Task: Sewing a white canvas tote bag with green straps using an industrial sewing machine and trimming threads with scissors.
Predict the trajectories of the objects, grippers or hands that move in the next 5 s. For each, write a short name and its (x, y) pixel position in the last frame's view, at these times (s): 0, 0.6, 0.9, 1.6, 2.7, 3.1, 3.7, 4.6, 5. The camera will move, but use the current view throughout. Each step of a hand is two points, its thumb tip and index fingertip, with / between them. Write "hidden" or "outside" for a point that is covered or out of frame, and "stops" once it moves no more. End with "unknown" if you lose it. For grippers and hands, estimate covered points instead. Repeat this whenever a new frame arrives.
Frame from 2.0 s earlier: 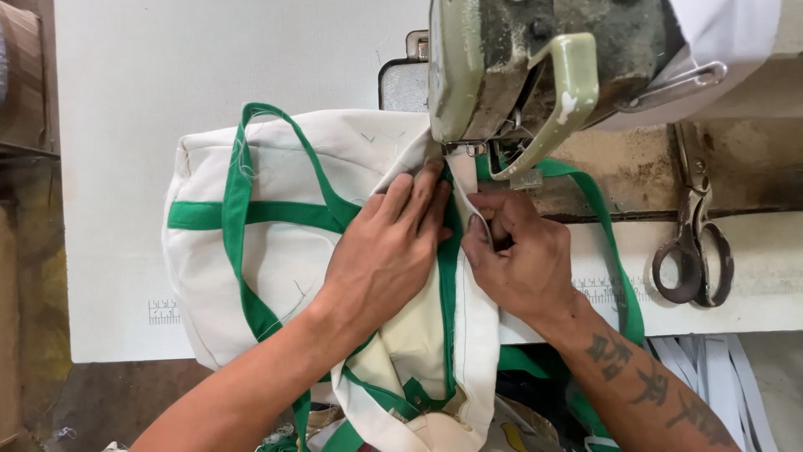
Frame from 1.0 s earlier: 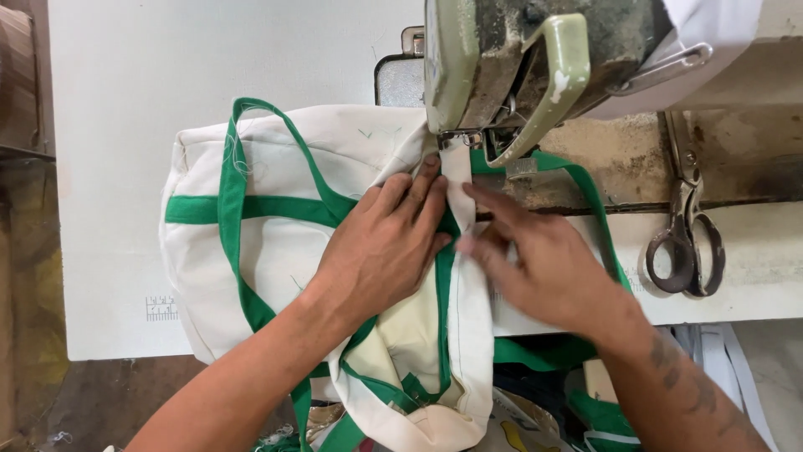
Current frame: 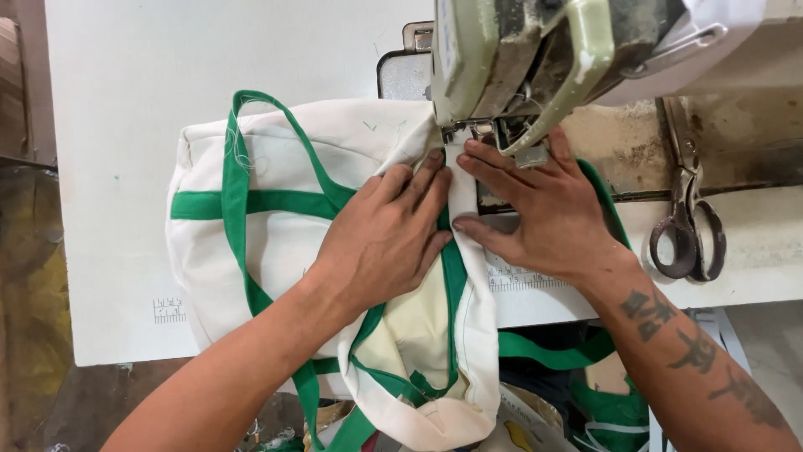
white canvas tote bag with green straps: (334, 254) (334, 254) (335, 252) (339, 252) (340, 250) (336, 248) (339, 252) (337, 245) (336, 229)
left hand: (456, 235)/(446, 169) (456, 235)/(446, 167) (452, 234)/(446, 166) (447, 226)/(448, 163) (463, 280)/(451, 213) (461, 280)/(466, 218) (462, 253)/(448, 179) (456, 254)/(457, 184) (447, 234)/(455, 166)
right hand: (460, 222)/(462, 155) (455, 228)/(455, 162) (458, 228)/(451, 167) (451, 264)/(492, 213) (476, 314)/(479, 314) (470, 322)/(470, 302) (463, 238)/(457, 171) (461, 244)/(453, 178) (460, 222)/(446, 156)

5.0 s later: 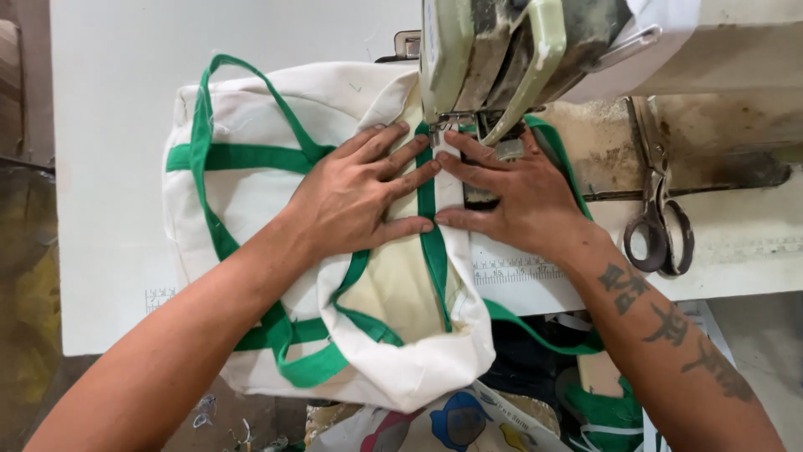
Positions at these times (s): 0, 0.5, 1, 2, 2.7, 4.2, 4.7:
white canvas tote bag with green straps: (329, 221) (337, 239) (344, 241) (326, 225) (327, 225) (327, 224) (318, 246)
left hand: (435, 226)/(442, 161) (478, 434)/(467, 417) (309, 370)/(377, 363) (439, 328)/(439, 291) (422, 327)/(434, 308) (446, 254)/(434, 182) (440, 263)/(439, 190)
right hand: (447, 217)/(435, 153) (477, 346)/(501, 337) (483, 331)/(519, 359) (449, 354)/(460, 361) (461, 355)/(482, 355) (444, 260)/(444, 182) (444, 259)/(433, 173)

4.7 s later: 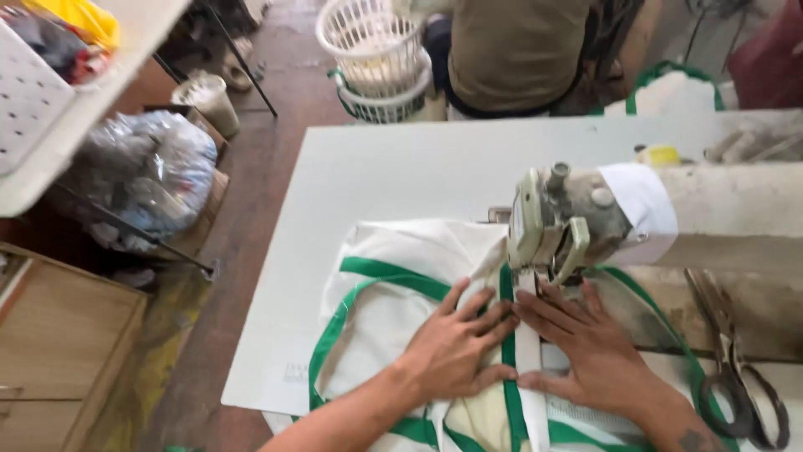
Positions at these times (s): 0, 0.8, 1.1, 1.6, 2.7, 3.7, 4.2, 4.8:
white canvas tote bag with green straps: (420, 345) (427, 327) (426, 316) stops
left hand: (519, 374)/(519, 315) (516, 363)/(519, 315) (512, 346)/(517, 298) outside/(523, 448) (509, 428)/(527, 394) (520, 427)/(533, 391) (520, 425)/(530, 390) (525, 386)/(527, 344)
right hand: (521, 379)/(515, 302) (523, 371)/(516, 307) (521, 358)/(514, 293) (519, 347)/(510, 284) outside (568, 423)/(576, 395) (561, 396)/(554, 364) (532, 408)/(529, 349)

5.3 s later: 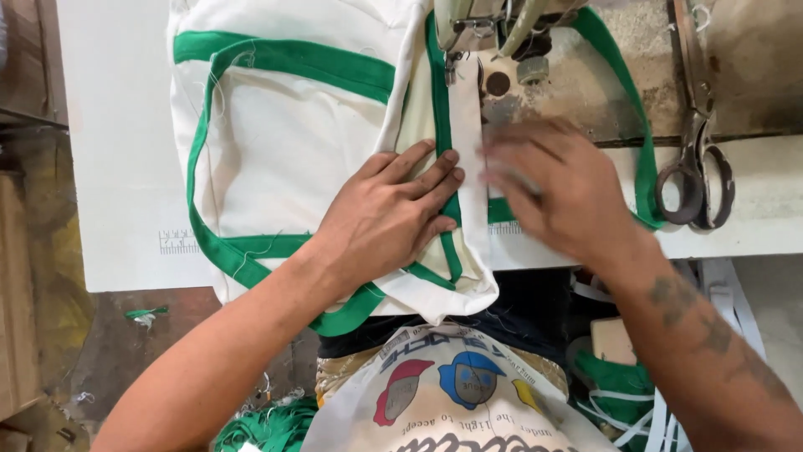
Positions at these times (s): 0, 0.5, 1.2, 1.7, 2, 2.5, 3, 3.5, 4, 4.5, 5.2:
white canvas tote bag with green straps: (331, 146) (332, 146) (330, 145) (328, 139) (325, 129) (317, 83) (327, 91) (331, 97) (331, 91) (327, 89) (329, 99)
left hand: (457, 222)/(464, 172) (459, 221)/(459, 192) (438, 216)/(448, 213) (443, 220)/(444, 212) (445, 214)/(444, 200) (440, 169)/(429, 164) (438, 271)/(431, 265) (449, 181)/(453, 162) (449, 195)/(446, 179) (435, 198)/(456, 175) (443, 210)/(456, 159)
right hand: (478, 177)/(480, 157) (476, 264)/(480, 271) (461, 182)/(440, 144) (464, 205)/(452, 157) (464, 196)/(451, 148) (460, 155)/(445, 112) (453, 139)/(448, 119) (475, 219)/(485, 196) (466, 230)/(468, 216) (514, 163)/(508, 140) (465, 189)/(463, 139)

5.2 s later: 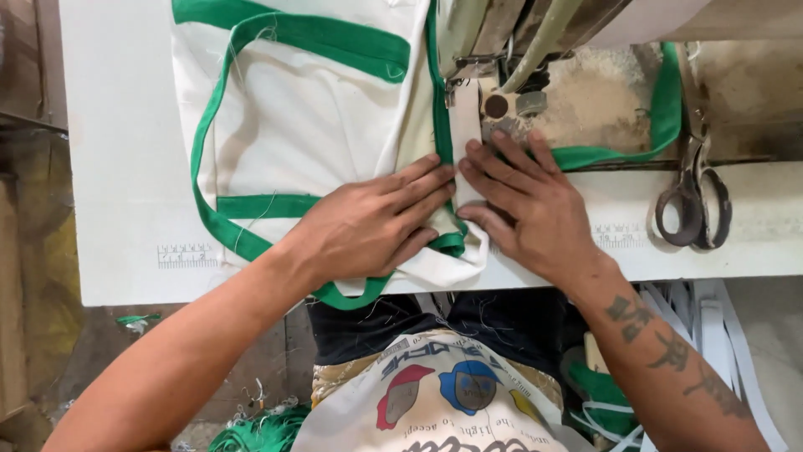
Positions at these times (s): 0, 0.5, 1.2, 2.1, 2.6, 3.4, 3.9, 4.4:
white canvas tote bag with green straps: (329, 123) (329, 119) (318, 84) (313, 57) (309, 47) (305, 28) (270, 104) (307, 107)
left hand: (440, 233)/(453, 184) (433, 230)/(447, 189) (428, 192)/(451, 154) (424, 159)/(451, 124) (413, 159)/(450, 133) (389, 177)/(426, 111) (379, 250)/(372, 235) (184, 179)/(221, 120)
right hand: (462, 211)/(460, 163) (457, 212)/(457, 167) (454, 180)/(450, 135) (459, 143)/(460, 101) outside outside (447, 214)/(422, 152) (425, 241)/(444, 219)

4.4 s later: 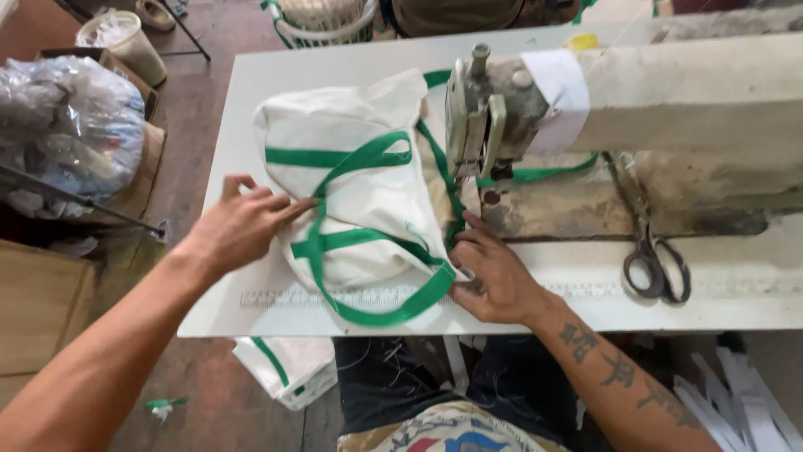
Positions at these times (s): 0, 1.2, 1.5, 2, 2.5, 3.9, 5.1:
white canvas tote bag with green straps: (366, 191) (362, 195) (357, 193) (355, 193) (356, 194) (347, 175) (348, 191)
left hand: (279, 237)/(311, 200) (449, 231)/(449, 224) (444, 224)/(450, 223) (449, 249)/(451, 229) (447, 251)/(451, 217) (439, 223)/(448, 196) (455, 263)/(438, 239)
right hand: (444, 283)/(458, 267) (471, 241)/(495, 243) (477, 243)/(500, 256) (464, 260)/(475, 253) (463, 225)/(473, 221) (459, 230)/(456, 191) (461, 248)/(460, 246)

